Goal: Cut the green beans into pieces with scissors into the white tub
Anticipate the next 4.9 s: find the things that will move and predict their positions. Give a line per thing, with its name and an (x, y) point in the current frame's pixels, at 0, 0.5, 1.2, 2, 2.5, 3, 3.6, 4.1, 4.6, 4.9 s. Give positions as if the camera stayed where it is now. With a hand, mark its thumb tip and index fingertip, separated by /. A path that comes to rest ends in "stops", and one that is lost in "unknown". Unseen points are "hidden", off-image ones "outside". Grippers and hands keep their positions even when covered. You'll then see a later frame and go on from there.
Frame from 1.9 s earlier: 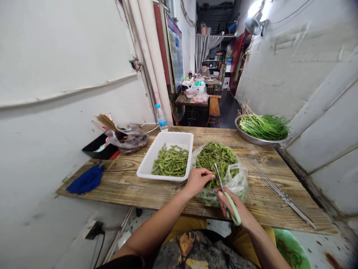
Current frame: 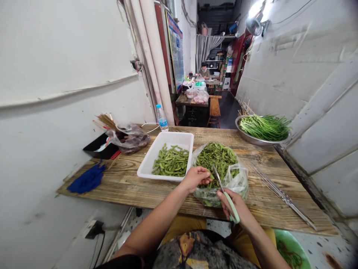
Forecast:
green bean pod: hidden hidden hidden (212, 168) (212, 173) (214, 174) (212, 177) (214, 172) hidden hidden
left hand: (213, 173)/(208, 173) (212, 172)/(207, 173) (196, 162)/(199, 161) (214, 167)/(213, 168) (216, 174)/(214, 176) (216, 175)/(215, 176) (215, 172)/(212, 174) (212, 168)/(210, 167) (215, 173)/(212, 174) (211, 171)/(212, 169)
right hand: (217, 192)/(219, 198) (219, 191)/(217, 200) (224, 189)/(217, 192) (221, 190)/(221, 203) (217, 192)/(217, 199) (219, 190)/(218, 199) (220, 189)/(217, 195) stops

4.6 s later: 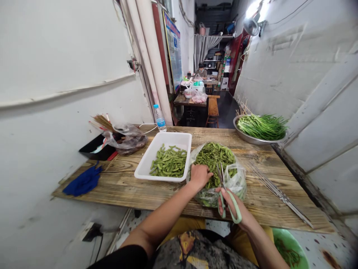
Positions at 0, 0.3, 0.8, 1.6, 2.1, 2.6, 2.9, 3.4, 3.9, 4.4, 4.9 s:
scissors with pale green handles: (225, 192) (224, 193) (222, 193) (220, 192) (222, 195) (223, 194) (222, 195) (222, 196) (223, 193) (225, 195) (221, 199)
green bean pod: hidden hidden (208, 169) (183, 157) hidden hidden hidden hidden hidden hidden hidden
left hand: (213, 173)/(210, 174) (209, 172)/(210, 170) (213, 171)/(211, 168) (182, 159)/(183, 151) (215, 176)/(210, 175) (212, 172)/(210, 171) (210, 170)/(207, 171) (209, 175)/(206, 185) (184, 158)/(185, 152) (207, 183)/(207, 184) (210, 178)/(211, 179)
right hand: (221, 188)/(217, 193) (220, 191)/(219, 201) (217, 189)/(216, 198) (217, 190)/(211, 194) (217, 191)/(216, 202) (217, 192)/(215, 197) (218, 193)/(213, 196) (215, 196)/(212, 196) (219, 191)/(214, 194) (220, 192)/(216, 197) (213, 198)/(213, 202)

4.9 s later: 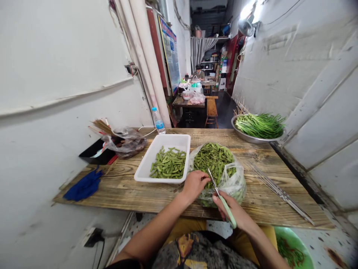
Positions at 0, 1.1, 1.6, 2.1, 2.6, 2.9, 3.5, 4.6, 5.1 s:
left hand: (209, 178)/(210, 179) (212, 173)/(208, 176) (180, 157)/(180, 154) (202, 179)/(202, 182) (212, 177)/(209, 175) (211, 178)/(208, 175) (212, 175)/(207, 177) (201, 179)/(201, 184) (196, 183)/(199, 185)
right hand: (213, 198)/(213, 202) (215, 192)/(215, 205) (219, 189)/(214, 192) (221, 189)/(216, 194) (213, 193)/(215, 204) (215, 192)/(214, 199) (213, 192)/(215, 204) (217, 191)/(212, 195) (218, 196)/(220, 210)

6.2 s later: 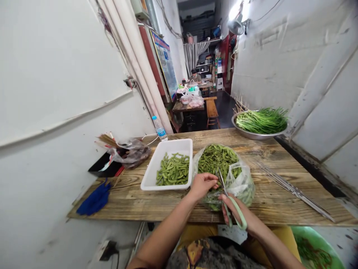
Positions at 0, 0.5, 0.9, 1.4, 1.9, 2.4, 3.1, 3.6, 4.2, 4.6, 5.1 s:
green bean pod: (218, 182) (216, 177) (215, 178) (211, 173) (212, 175) hidden hidden hidden hidden hidden hidden
left hand: (220, 182)/(218, 179) (218, 176)/(216, 176) (216, 178)/(217, 180) (209, 169)/(205, 171) (211, 173)/(206, 175) (204, 178)/(204, 180) (211, 167)/(209, 172) (207, 176)/(208, 178) (211, 175)/(213, 178) (214, 177)/(213, 181) (214, 171)/(211, 173)
right hand: (222, 194)/(222, 206) (221, 195)/(220, 202) (220, 198)/(221, 202) (223, 193)/(219, 201) (221, 192)/(221, 201) (226, 190)/(219, 195) (227, 194)/(222, 198) (229, 192)/(224, 197) (225, 195)/(226, 205) (221, 195)/(225, 208) (221, 194)/(224, 203)

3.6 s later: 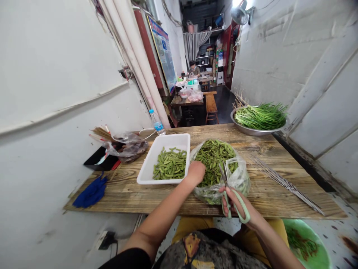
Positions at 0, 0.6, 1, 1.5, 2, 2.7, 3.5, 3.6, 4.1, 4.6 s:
left hand: (204, 171)/(205, 173) (208, 170)/(210, 173) (211, 172)/(210, 176) (211, 166)/(207, 168) (212, 168)/(209, 173) (199, 170)/(200, 173) (204, 175)/(205, 177) (203, 172)/(206, 174) (207, 169)/(208, 165) (209, 169)/(208, 168)
right hand: (225, 187)/(220, 192) (220, 189)/(221, 200) (217, 190)/(220, 202) (217, 189)/(220, 197) (217, 190)/(221, 201) (223, 186)/(216, 191) (222, 189)/(217, 194) (222, 189)/(217, 195) (218, 188)/(218, 199) (217, 189)/(218, 200)

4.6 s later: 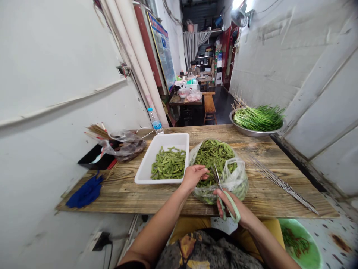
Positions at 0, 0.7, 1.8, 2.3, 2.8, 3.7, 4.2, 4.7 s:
scissors with pale green handles: (222, 192) (223, 192) (226, 190) (227, 191) (224, 193) (223, 193) (223, 192) (229, 188)
green bean pod: (208, 171) (213, 178) hidden hidden hidden hidden hidden hidden
green bean pod: hidden hidden hidden hidden (209, 169) (206, 166) (210, 177) hidden
left hand: (209, 169)/(207, 168) (214, 173)/(211, 175) (180, 157)/(180, 154) (203, 174)/(203, 178) (206, 172)/(207, 172) (209, 168)/(208, 169) (209, 172)/(210, 178) (205, 173)/(205, 175)
right hand: (217, 190)/(217, 200) (215, 190)/(220, 199) (222, 187)/(217, 190) (222, 188)/(218, 193) (218, 190)/(217, 200) (220, 190)/(215, 196) (216, 190)/(220, 200) (227, 186)/(218, 188)

